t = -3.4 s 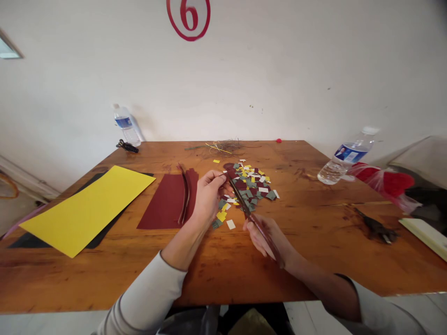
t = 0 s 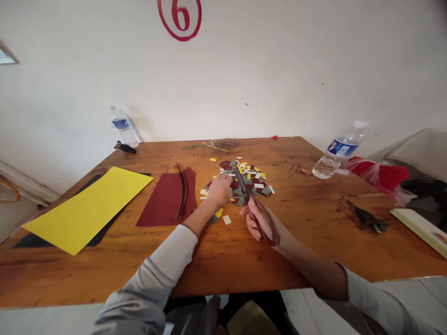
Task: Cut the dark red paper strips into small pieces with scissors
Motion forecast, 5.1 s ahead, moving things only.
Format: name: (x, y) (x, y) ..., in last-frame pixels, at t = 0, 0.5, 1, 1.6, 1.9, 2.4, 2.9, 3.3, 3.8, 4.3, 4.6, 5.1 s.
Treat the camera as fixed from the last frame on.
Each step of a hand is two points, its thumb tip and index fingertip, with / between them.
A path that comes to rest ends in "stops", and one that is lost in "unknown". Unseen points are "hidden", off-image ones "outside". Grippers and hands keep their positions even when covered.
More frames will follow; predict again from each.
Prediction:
scissors with reddish-brown handles: (248, 197) (247, 197) (246, 198) (246, 200) (243, 201) (239, 208) (238, 209) (242, 207) (242, 208) (241, 209) (241, 209) (240, 240)
small dark red paper piece: hidden hidden hidden hidden hidden (210, 168) (210, 176) (207, 178) (216, 172) (217, 172) (217, 172) (222, 186)
left hand: (228, 187)/(232, 186) (217, 186)/(221, 187) (220, 189)/(223, 189) (228, 195)/(230, 194) (225, 202)/(228, 201) (209, 174)/(204, 169) (207, 177)/(214, 176) (211, 175)/(210, 170) (220, 175)/(215, 178) (219, 174)/(213, 178) (218, 174)/(213, 177) (223, 190)/(211, 194)
right hand: (246, 197)/(241, 212) (247, 196)/(241, 212) (243, 200)/(239, 214) (247, 202)/(238, 219) (245, 204)/(240, 221) (243, 212)/(240, 227) (238, 215)/(237, 227) (236, 213)/(241, 224) (233, 219)/(243, 223) (233, 220)/(245, 225) (233, 217)/(243, 225) (230, 255)/(234, 265)

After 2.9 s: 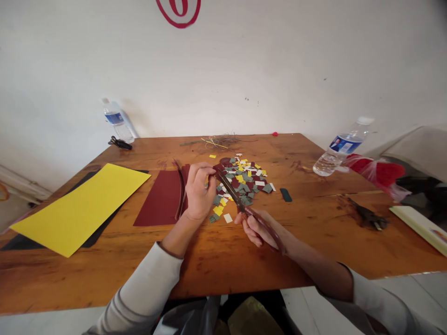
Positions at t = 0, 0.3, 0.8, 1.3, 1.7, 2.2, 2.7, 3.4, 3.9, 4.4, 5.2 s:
scissors with reddish-brown handles: (241, 207) (245, 205) (244, 206) (244, 208) (243, 208) (243, 240) (249, 287) (246, 285) stops
small dark red paper piece: (212, 174) (208, 175) (217, 169) (218, 169) (219, 169) (225, 184) (232, 226) (226, 228) (226, 232) stops
left hand: (208, 175)/(216, 174) (213, 172)/(211, 168) (221, 172)/(216, 175) (221, 172)/(214, 175) (220, 171)/(214, 175) (226, 188)/(213, 193) (234, 230)/(220, 232) (229, 234)/(217, 235) (229, 239)/(217, 241) (229, 235)/(218, 233) (231, 235)/(216, 237)
right hand: (241, 215)/(240, 225) (238, 212)/(243, 222) (235, 218)/(245, 222) (236, 219)/(247, 224) (235, 216)/(245, 224) (233, 256)/(236, 265) (231, 315)/(237, 314) (230, 309)/(234, 312) (231, 309)/(236, 317) (229, 308)/(236, 319) (227, 312)/(235, 316)

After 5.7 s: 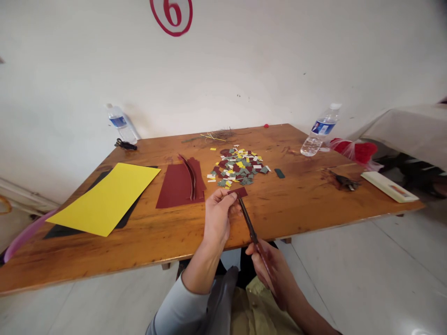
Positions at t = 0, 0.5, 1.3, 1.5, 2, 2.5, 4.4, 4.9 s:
scissors with reddish-brown handles: (254, 238) (254, 238) (254, 238) (254, 239) (252, 239) (252, 239) hidden (245, 169)
small dark red paper piece: (239, 193) (238, 193) (239, 194) (240, 194) (239, 196) (239, 198) (235, 148) (234, 149)
left hand: (241, 193)/(229, 199) (241, 191)/(231, 199) (241, 194)/(232, 200) (241, 194)/(232, 199) (240, 195)/(231, 202) (239, 196)/(230, 203) (235, 148)/(229, 148) (236, 149)/(230, 149)

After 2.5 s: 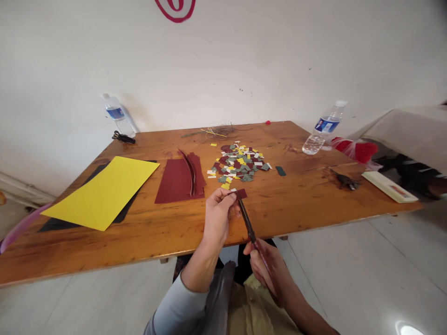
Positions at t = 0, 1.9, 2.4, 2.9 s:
scissors with reddish-brown handles: (252, 236) hidden (246, 166) hidden
small dark red paper piece: (240, 195) (237, 144) (236, 145) hidden
left hand: (241, 193)/(231, 199) (237, 144)/(231, 144) (238, 145)/(231, 145) (255, 163)/(255, 159)

